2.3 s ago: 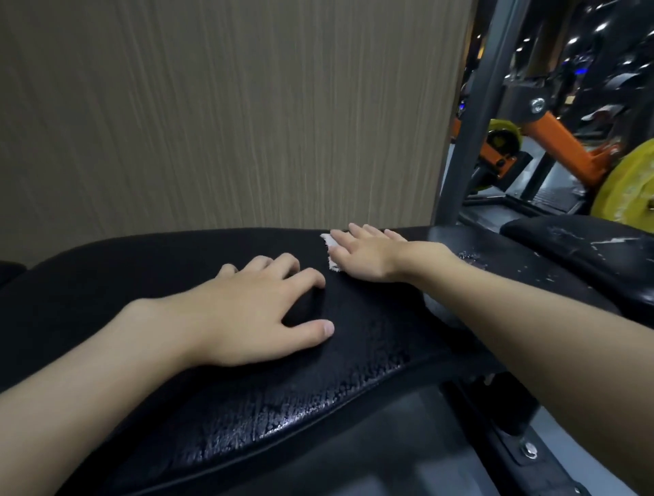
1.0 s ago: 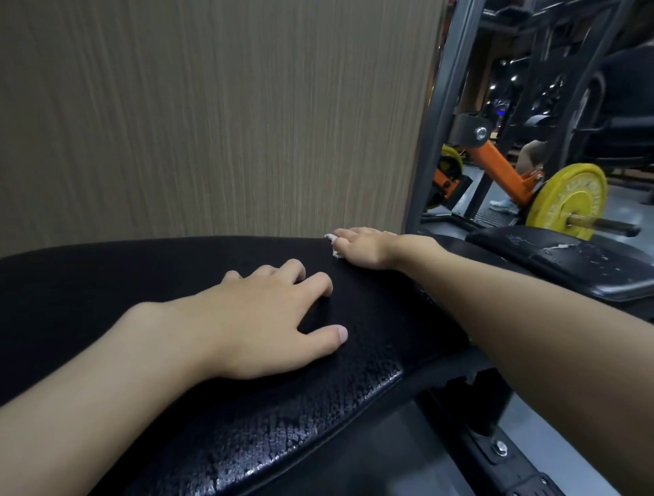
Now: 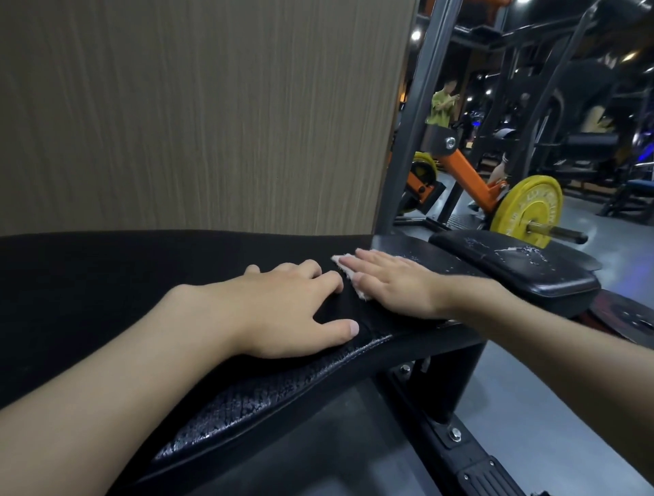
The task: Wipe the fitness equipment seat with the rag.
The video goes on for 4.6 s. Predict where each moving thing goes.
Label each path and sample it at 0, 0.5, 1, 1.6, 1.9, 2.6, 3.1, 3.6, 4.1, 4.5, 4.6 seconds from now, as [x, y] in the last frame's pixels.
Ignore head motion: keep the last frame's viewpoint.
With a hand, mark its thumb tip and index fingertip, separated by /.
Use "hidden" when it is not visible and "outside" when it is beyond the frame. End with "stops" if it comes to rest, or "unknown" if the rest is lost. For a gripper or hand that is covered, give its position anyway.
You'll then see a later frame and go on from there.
small white rag: [350, 275] [343, 240] [399, 294] [376, 247] [376, 241] [437, 267] [391, 242] [377, 241] [268, 236] [139, 234] [104, 234]
left hand: [359, 324]/[343, 291] [362, 322]/[342, 294] [368, 320]/[354, 290] [406, 314]/[378, 288] [422, 310]/[391, 281] [422, 304]/[389, 263] [421, 306]/[389, 270] [269, 281]/[257, 255] [65, 301]/[64, 269] outside outside
right hand: [353, 271]/[336, 252] [342, 236]/[338, 228] [404, 294]/[382, 271] [380, 246]/[372, 234] [378, 236]/[372, 229] [436, 272]/[413, 253] [395, 239]/[385, 230] [359, 244]/[354, 235] [245, 243]/[247, 231] [100, 242]/[113, 234] [61, 242]/[77, 231]

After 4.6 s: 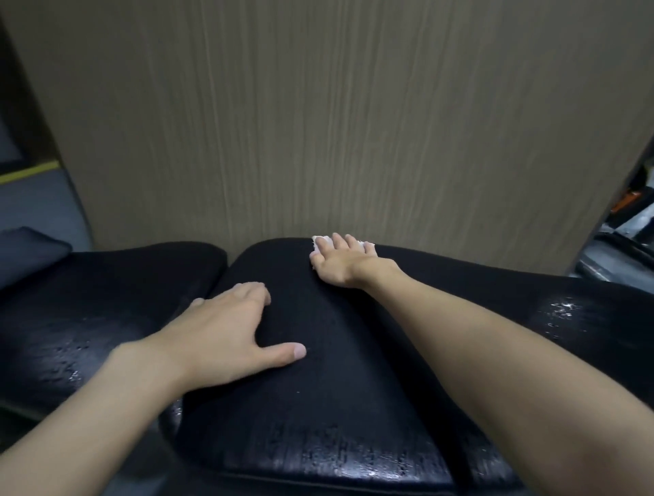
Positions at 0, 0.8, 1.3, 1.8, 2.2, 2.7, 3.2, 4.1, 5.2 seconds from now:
small white rag: [339, 246] [350, 281] [595, 310] outside outside [582, 353] [415, 320] [367, 375] outside
left hand: [307, 347]/[276, 302] [355, 361]/[326, 294] [576, 421]/[532, 353] [581, 419]/[537, 353] outside [602, 367]/[593, 330] [434, 330]/[434, 298] [393, 389]/[391, 335] [524, 367]/[527, 331]
right hand: [318, 252]/[318, 240] [340, 293]/[324, 271] [583, 315]/[563, 290] outside/[644, 320] outside outside/[643, 329] [534, 347]/[530, 315] [592, 356]/[552, 327] outside/[605, 347]

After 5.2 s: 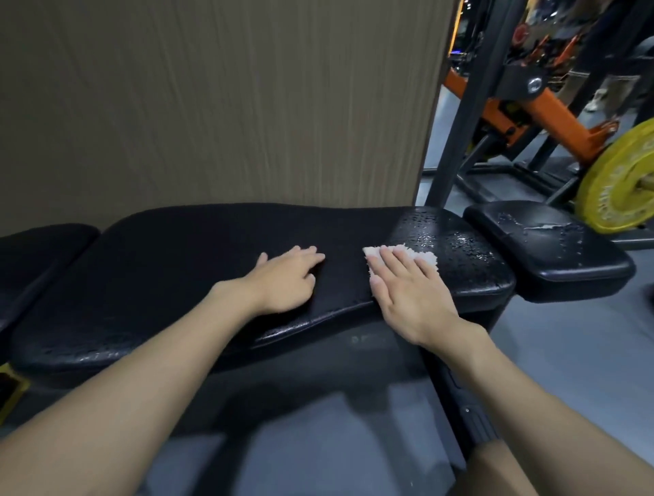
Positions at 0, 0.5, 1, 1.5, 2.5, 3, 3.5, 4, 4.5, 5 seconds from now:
small white rag: [401, 263] [265, 303] [99, 336] [64, 279] [142, 215] [223, 212] [308, 211] [391, 211] [469, 234] [476, 241]
left hand: [307, 275]/[323, 251] [186, 274]/[216, 259] [15, 310]/[57, 288] [4, 275]/[35, 248] [125, 258]/[103, 227] [216, 245]/[208, 213] [310, 243]/[292, 207] [404, 250]/[386, 207] [434, 287]/[424, 233] [433, 289]/[426, 235]
right hand: [380, 276]/[372, 253] [234, 340]/[246, 303] [43, 402]/[67, 334] [36, 292]/[35, 295] [139, 214]/[149, 215] [222, 207]/[226, 205] [311, 207]/[318, 217] [394, 208]/[397, 216] [456, 237]/[477, 234] [467, 249]/[479, 241]

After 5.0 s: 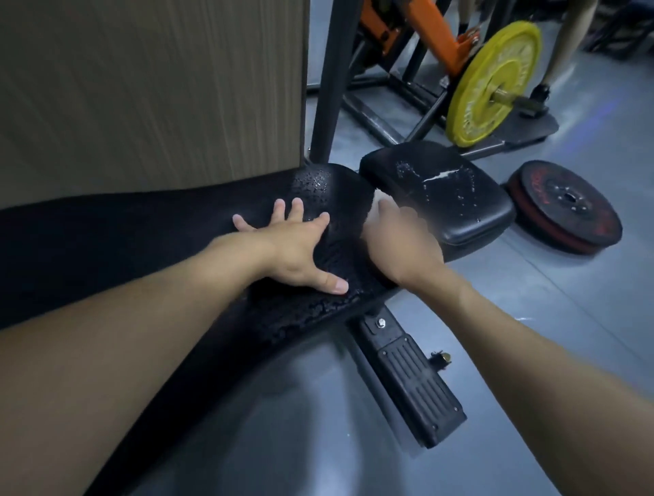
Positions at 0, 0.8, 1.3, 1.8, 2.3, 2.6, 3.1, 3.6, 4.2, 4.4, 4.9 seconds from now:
small white rag: [379, 208] [374, 284] [228, 364] outside outside outside outside outside outside outside [11, 327]
left hand: [346, 291]/[324, 211] [228, 391]/[250, 339] [65, 478]/[105, 418] outside outside outside outside outside outside outside outside
right hand: [372, 221]/[382, 205] [348, 304]/[356, 267] [216, 402]/[210, 345] outside outside outside outside outside outside outside outside

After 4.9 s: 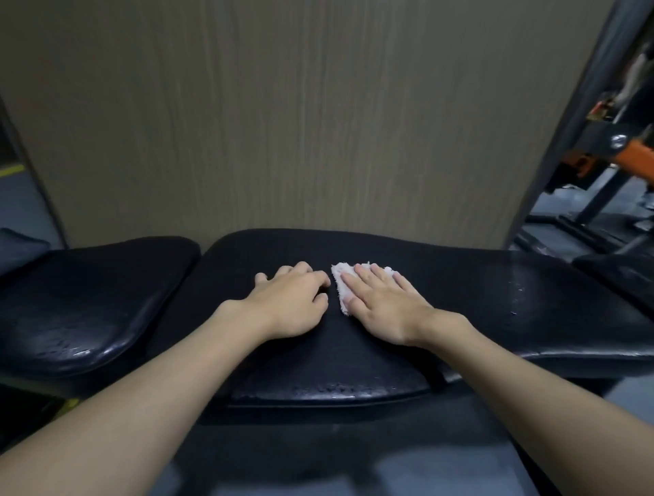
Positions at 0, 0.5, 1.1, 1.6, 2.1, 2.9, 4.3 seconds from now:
small white rag: [357, 281] [560, 281] [648, 304] [601, 267] outside [603, 266] [584, 261]
left hand: [325, 290]/[330, 281] [523, 282]/[516, 278] [629, 290]/[610, 281] [607, 286]/[594, 277] [628, 295]/[594, 272] outside/[598, 266] outside/[590, 258]
right hand: [348, 292]/[342, 269] [572, 276]/[561, 283] outside/[642, 281] [611, 263]/[593, 249] outside/[636, 276] [612, 252]/[598, 245] [592, 255]/[577, 248]

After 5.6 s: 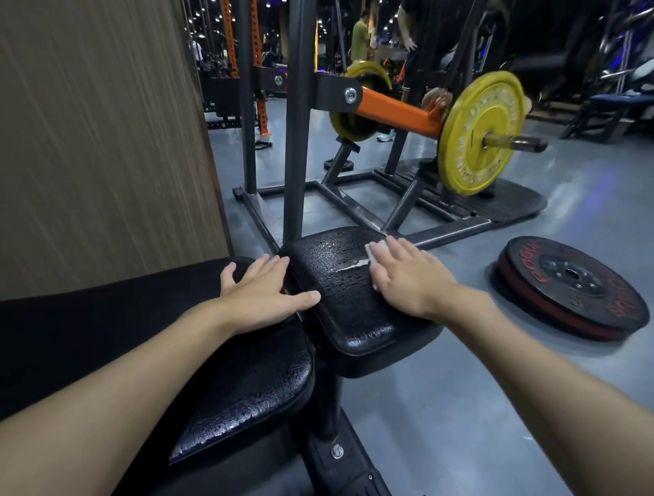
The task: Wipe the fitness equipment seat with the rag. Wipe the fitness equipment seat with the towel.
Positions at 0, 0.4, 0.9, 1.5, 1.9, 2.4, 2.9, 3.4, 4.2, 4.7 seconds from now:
small white rag: [373, 258] [367, 306] [403, 267] [336, 227] [270, 258] [304, 292] [405, 304] [401, 276] hidden hidden
left hand: [318, 292]/[289, 256] [312, 289]/[290, 256] [313, 291]/[287, 255] [270, 274]/[283, 243] [254, 268]/[256, 225] [279, 269]/[296, 257] [382, 334]/[373, 283] [376, 319]/[373, 297] unknown
right hand: [372, 262]/[369, 242] [372, 311]/[358, 285] [406, 274]/[413, 271] [335, 219]/[340, 232] [271, 251]/[271, 265] [306, 322]/[293, 316] [446, 332]/[397, 288] [413, 290]/[390, 252] unknown

